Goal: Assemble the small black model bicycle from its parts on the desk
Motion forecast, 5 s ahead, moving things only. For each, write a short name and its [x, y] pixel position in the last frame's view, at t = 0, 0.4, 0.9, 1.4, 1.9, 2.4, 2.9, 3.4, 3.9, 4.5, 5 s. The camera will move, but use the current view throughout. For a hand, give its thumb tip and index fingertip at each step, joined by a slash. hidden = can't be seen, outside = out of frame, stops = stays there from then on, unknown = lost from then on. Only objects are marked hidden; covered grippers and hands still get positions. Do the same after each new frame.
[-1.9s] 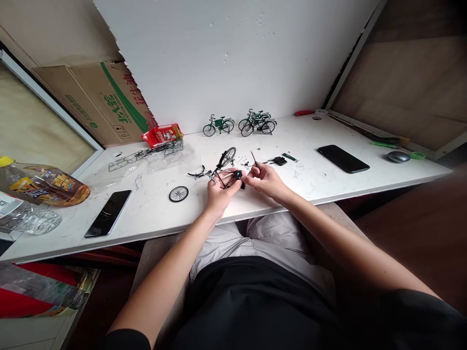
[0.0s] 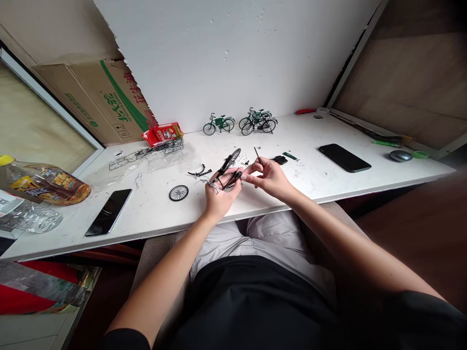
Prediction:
small black screwdriver: [258, 157] [252, 153] [258, 156] [259, 155] [263, 153] [263, 156] [252, 158] [248, 169] [248, 171] [244, 174] [244, 175]
right hand: [243, 175]/[263, 172] [259, 152]/[255, 164] [241, 171]/[260, 172] [242, 170]/[260, 172] [263, 152]/[262, 169] [270, 152]/[263, 170] [258, 156]/[255, 157] [250, 167]/[247, 170] [249, 169]/[247, 173] [244, 176]/[242, 178] [247, 175]/[242, 179]

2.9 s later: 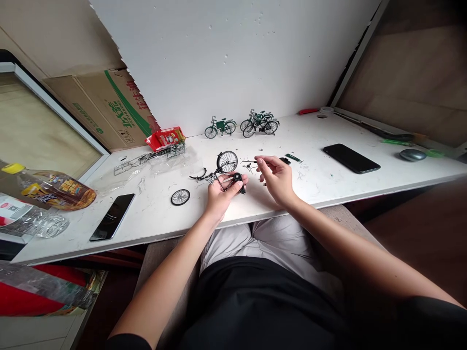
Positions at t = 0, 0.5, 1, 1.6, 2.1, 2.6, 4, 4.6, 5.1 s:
small black model bicycle: [227, 172] [229, 173] [231, 175] [227, 176] [228, 176] [228, 176] [231, 180] [233, 181] [229, 179]
small black screwdriver: [252, 161] [248, 173] [248, 175] [244, 178] [245, 179] [244, 181] [237, 176] [245, 179] [251, 167]
left hand: [245, 181]/[235, 175] [247, 184]/[239, 175] [243, 180]/[240, 175] [239, 178]/[235, 177] [239, 177]/[235, 177] [240, 179]/[237, 178] [243, 181]/[243, 186] [242, 183]/[245, 185] [236, 181]/[239, 181]
right hand: [258, 159]/[256, 161] [250, 171]/[248, 173] [250, 173]/[248, 176] [244, 180]/[243, 182] [247, 179]/[243, 183] [250, 181]/[239, 188] [241, 176]/[228, 175] [255, 174]/[238, 181] [255, 164]/[247, 163]

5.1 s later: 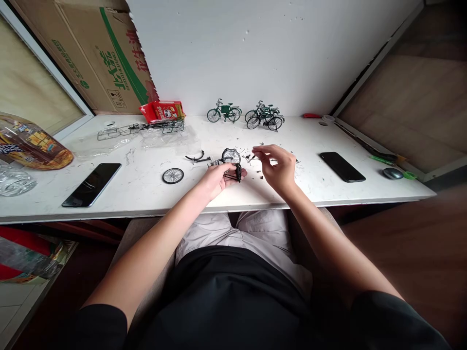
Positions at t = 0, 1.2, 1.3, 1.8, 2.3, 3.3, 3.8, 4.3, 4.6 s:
small black screwdriver: [255, 156] hidden hidden hidden hidden hidden [258, 168] stops
left hand: [236, 168]/[239, 168] [244, 170]/[242, 166] [243, 169]/[242, 168] [244, 174]/[242, 165] [246, 177]/[243, 165] [246, 176]/[242, 164] [245, 173]/[239, 163] stops
right hand: [259, 153]/[252, 151] [242, 162]/[245, 162] [241, 163]/[244, 163] [241, 161]/[242, 164] [242, 160]/[241, 164] [243, 161]/[241, 164] [255, 178]/[254, 177] [254, 173]/[254, 175] [256, 162]/[256, 164]

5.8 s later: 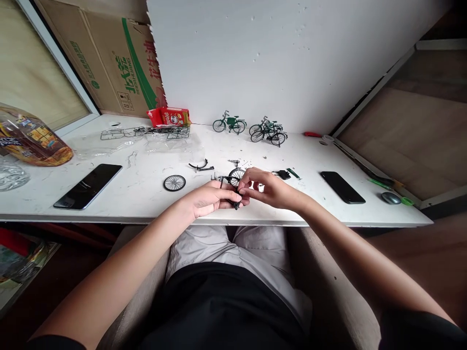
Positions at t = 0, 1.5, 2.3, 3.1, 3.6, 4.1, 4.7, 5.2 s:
small black model bicycle: [231, 182] [232, 189] [224, 176] [214, 150] [197, 156] [199, 157] [201, 158] [203, 154]
left hand: [245, 199]/[245, 195] [245, 203]/[242, 198] [234, 183]/[234, 180] [229, 160]/[228, 157] [211, 167]/[212, 165] [212, 168]/[213, 165] [214, 169]/[214, 165] [216, 166]/[216, 163]
right hand: [241, 191]/[241, 192] [245, 203]/[242, 200] [242, 185]/[241, 182] [249, 172]/[246, 172] [234, 165]/[233, 166] [234, 164]/[235, 166] [237, 163]/[236, 165] [241, 164]/[237, 166]

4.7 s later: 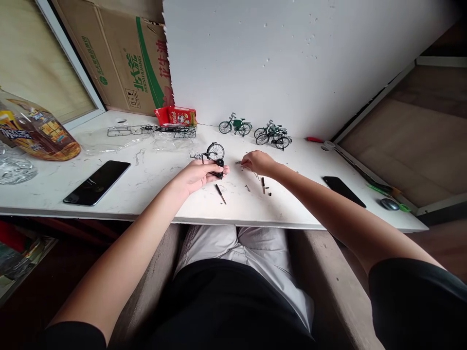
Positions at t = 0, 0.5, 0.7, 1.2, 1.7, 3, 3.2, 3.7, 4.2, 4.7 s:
small black model bicycle: [212, 158] [215, 155] [215, 156] [214, 155] [215, 155] [219, 157] [219, 157] [220, 158] [233, 165] [236, 170]
left hand: [225, 170]/[225, 166] [227, 167]/[227, 164] [226, 167]/[227, 164] [226, 167]/[227, 163] [227, 167]/[228, 163] [229, 170]/[230, 166] [229, 170]/[230, 165] [231, 172]/[231, 166] [244, 182]/[244, 174] [245, 189]/[245, 179]
right hand: [244, 164]/[243, 166] [248, 166]/[243, 168] [248, 166]/[244, 167] [243, 165]/[246, 166] [244, 165]/[245, 165] [253, 167]/[249, 169] [254, 169]/[250, 170] [250, 168]/[250, 170] [249, 167]/[248, 169] [256, 173]/[254, 170]

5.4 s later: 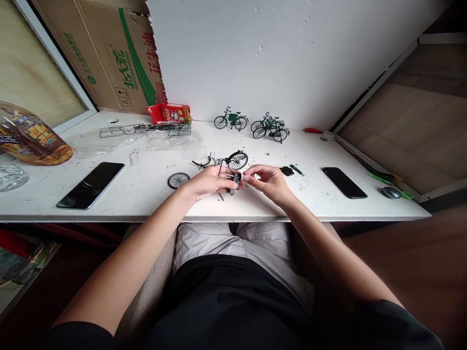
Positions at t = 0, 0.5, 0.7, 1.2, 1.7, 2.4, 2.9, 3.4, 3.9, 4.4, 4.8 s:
small black model bicycle: [231, 167] [230, 169] [230, 170] [230, 174] [231, 177] stops
small black screwdriver: [260, 181] [260, 181] [260, 181] [260, 181] [260, 181] [260, 181] [260, 181] [261, 172] [261, 163] [252, 178] [252, 180]
left hand: [240, 186]/[240, 174] [240, 187]/[240, 176] [240, 188]/[240, 178] [242, 191]/[242, 185] [245, 193]/[244, 186] [244, 188]/[244, 185] [243, 186]/[238, 185] [244, 188]/[243, 186] [244, 189]/[244, 188] [244, 188]/[242, 185] [244, 189]/[239, 186]
right hand: [244, 178]/[244, 177] [242, 179]/[242, 180] [241, 182]/[240, 182] [240, 186]/[238, 183] [242, 187]/[239, 186] [241, 185]/[237, 182] [260, 166]/[259, 162] [265, 174]/[259, 177] [267, 157]/[267, 159] [256, 172]/[255, 174] [255, 174]/[254, 175]

